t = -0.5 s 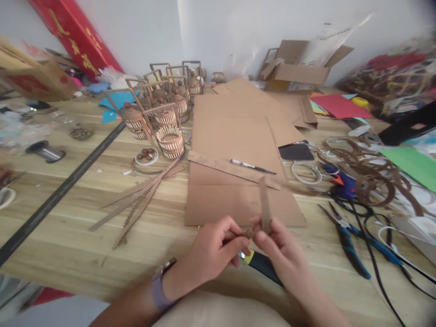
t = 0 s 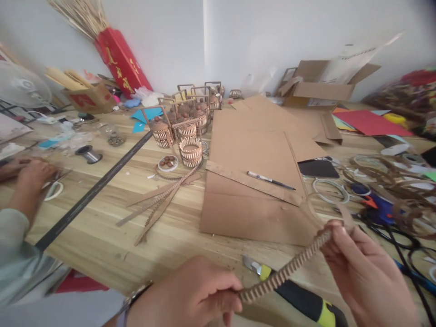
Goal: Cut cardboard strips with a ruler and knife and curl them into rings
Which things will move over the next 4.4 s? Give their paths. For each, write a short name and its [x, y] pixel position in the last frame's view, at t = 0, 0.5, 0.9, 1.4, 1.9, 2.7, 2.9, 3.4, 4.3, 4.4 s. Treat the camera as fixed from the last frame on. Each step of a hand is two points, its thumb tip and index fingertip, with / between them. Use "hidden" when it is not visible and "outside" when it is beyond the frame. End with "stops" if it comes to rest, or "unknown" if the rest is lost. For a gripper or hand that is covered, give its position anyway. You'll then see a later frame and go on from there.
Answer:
narrow corrugated cardboard strip: [283, 274] [167, 198] [160, 213] stops
wide flat cardboard ruler strip: [253, 183] [253, 183] [256, 182] [254, 190] [266, 222] [262, 223] [262, 225] [265, 226] stops
left hand: [242, 293]/[235, 320] [167, 201]/[168, 197] [215, 227]/[214, 224] [212, 229]/[218, 225] [212, 221]/[219, 213] [205, 222]/[212, 219] [206, 223]/[211, 219] [209, 226]/[213, 222] stops

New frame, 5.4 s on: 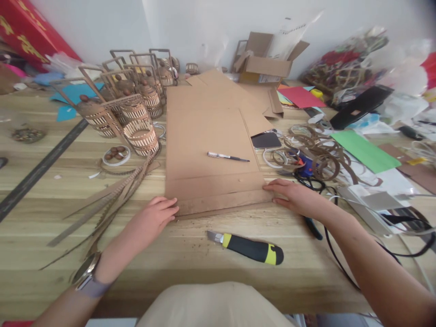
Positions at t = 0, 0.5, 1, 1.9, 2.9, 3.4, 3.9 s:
wide flat cardboard ruler strip: [221, 202] [221, 202] [221, 202] [225, 200] [227, 199] [242, 196] [247, 198]
black and white pen: [228, 157] [228, 157] [228, 157] [228, 157] [228, 157] [228, 157] [264, 152]
left hand: [174, 214]/[180, 210] [173, 213]/[180, 210] [173, 212]/[180, 211] [215, 208]/[222, 205] [215, 206]/[220, 207] [229, 203]/[241, 208] [237, 197]/[253, 200]
right hand: [274, 197]/[261, 190] [274, 197]/[261, 190] [274, 197]/[262, 190] [270, 197]/[255, 192] [269, 198]/[254, 192] [258, 181]/[256, 185] [257, 153]/[255, 154]

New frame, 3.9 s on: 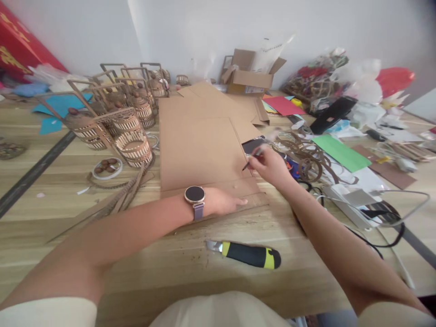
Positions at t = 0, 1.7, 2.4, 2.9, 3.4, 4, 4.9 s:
wide flat cardboard ruler strip: [242, 203] [229, 211] [224, 211] [230, 210] [230, 206] [213, 209] [215, 209]
black and white pen: [255, 158] [278, 212] [276, 216] [301, 208] [280, 223] [270, 217] [263, 218]
left hand: [233, 203]/[248, 205] [218, 212]/[254, 202] stops
right hand: [248, 160]/[247, 160] [261, 207]/[262, 212] [254, 211]/[255, 217] [280, 202]/[281, 206] [261, 201]/[255, 198] [257, 203]/[252, 200] [253, 206]/[248, 199]

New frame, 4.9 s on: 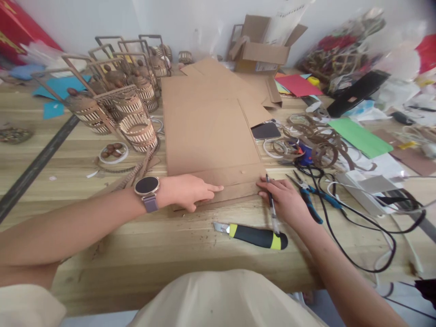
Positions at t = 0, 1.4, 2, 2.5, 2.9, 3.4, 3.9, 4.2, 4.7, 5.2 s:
wide flat cardboard ruler strip: [222, 193] [219, 194] [220, 192] [220, 194] [211, 195] [208, 199] [207, 198] [205, 198] [200, 203] [189, 206]
black and white pen: [271, 203] [217, 217] [257, 204] [261, 207] [251, 202] [245, 204] [242, 204] [243, 205] [206, 214] [198, 217]
left hand: [193, 204]/[199, 206] [187, 199]/[223, 202] [186, 196]/[224, 201] [187, 200]/[220, 196] [169, 207]/[186, 195] [161, 209]/[173, 203] [168, 205]/[168, 208] [167, 202]/[188, 203] [172, 206]/[180, 209] [171, 205]/[169, 212]
right hand: [261, 192]/[255, 185] [194, 213]/[194, 215] [231, 200]/[232, 204] [248, 197]/[243, 192] [238, 197]/[236, 192] [230, 198]/[232, 195] [229, 198]/[228, 194] [227, 199]/[224, 190] [180, 215]/[180, 217] [175, 215]/[174, 217]

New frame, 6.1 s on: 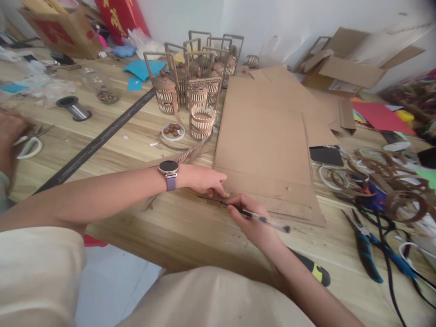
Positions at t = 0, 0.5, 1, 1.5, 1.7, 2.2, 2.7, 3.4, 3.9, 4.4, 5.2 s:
wide flat cardboard ruler strip: [262, 203] [255, 198] [267, 194] [262, 187] stops
black and white pen: [255, 216] [294, 221] [286, 183] [288, 184] [288, 184] [288, 184] hidden hidden hidden hidden hidden
black and yellow utility knife: [300, 262] [300, 262] [300, 262] [285, 253] [296, 252] [324, 230] [334, 219] [333, 251] [290, 226] [269, 221] [260, 218]
left hand: [212, 195]/[226, 200] [211, 193]/[225, 199] [234, 198]/[232, 197] [242, 211]/[237, 204] [240, 210]/[239, 206] [237, 209]/[236, 203] [236, 209]/[237, 199] [240, 207]/[243, 196] [248, 198]/[243, 194] [252, 199]/[258, 183] [251, 199]/[259, 184]
right hand: [230, 206]/[228, 209] [264, 209]/[260, 213] [308, 190]/[304, 183] [281, 264]/[277, 248] [291, 257]/[278, 239] [312, 232]/[303, 220] [325, 216]/[320, 213] [312, 225]/[302, 234] [277, 224]/[269, 216] [265, 221]/[264, 219] [272, 215]/[262, 219]

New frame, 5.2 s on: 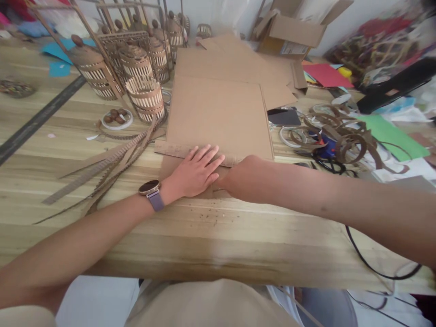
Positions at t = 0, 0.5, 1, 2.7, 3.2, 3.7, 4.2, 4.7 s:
black and yellow utility knife: [221, 190] [223, 190] [226, 190] [247, 190] [252, 191] [259, 192] [267, 191] [279, 192]
right hand: [238, 184]/[229, 192] [239, 185]/[233, 192] [239, 187]/[234, 190] [260, 190]/[249, 189] [265, 192]/[256, 191] [276, 190]/[260, 188] [285, 190]/[266, 188] [290, 192]/[281, 189]

